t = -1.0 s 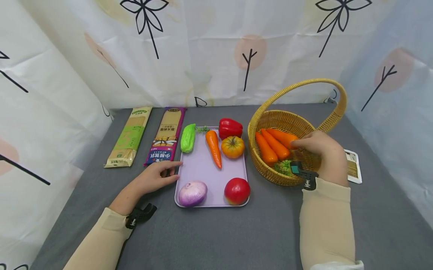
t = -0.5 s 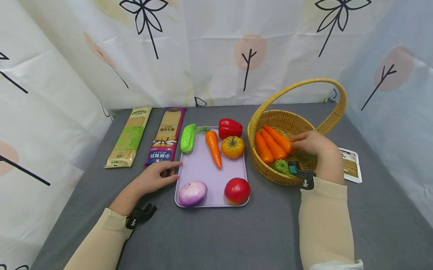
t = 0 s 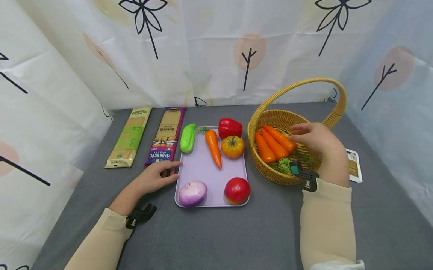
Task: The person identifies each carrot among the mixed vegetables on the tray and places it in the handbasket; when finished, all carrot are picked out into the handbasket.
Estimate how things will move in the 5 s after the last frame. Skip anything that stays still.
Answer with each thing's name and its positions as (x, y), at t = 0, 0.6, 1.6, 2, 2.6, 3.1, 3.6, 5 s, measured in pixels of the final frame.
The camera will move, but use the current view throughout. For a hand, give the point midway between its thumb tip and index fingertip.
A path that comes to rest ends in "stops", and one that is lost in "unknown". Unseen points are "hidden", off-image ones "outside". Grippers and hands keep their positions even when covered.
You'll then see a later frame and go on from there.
orange carrot with green top: (214, 147) (214, 147) (214, 147) (214, 147) (213, 146) (213, 147) (218, 145) (235, 102)
right hand: (289, 132) (291, 115) (218, 142) (208, 152) (216, 163) (218, 164) (222, 155) (255, 118)

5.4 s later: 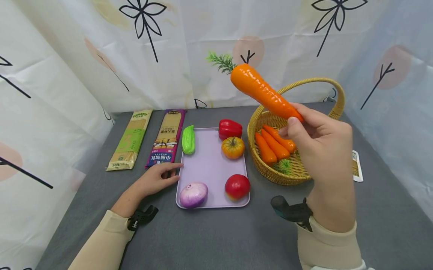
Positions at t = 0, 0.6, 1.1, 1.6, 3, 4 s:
orange carrot with green top: (264, 92) (346, 88) (376, 104) (361, 111) (328, 106) hidden
right hand: (290, 110) (377, 110) (410, 126) (394, 125) (354, 120) unknown

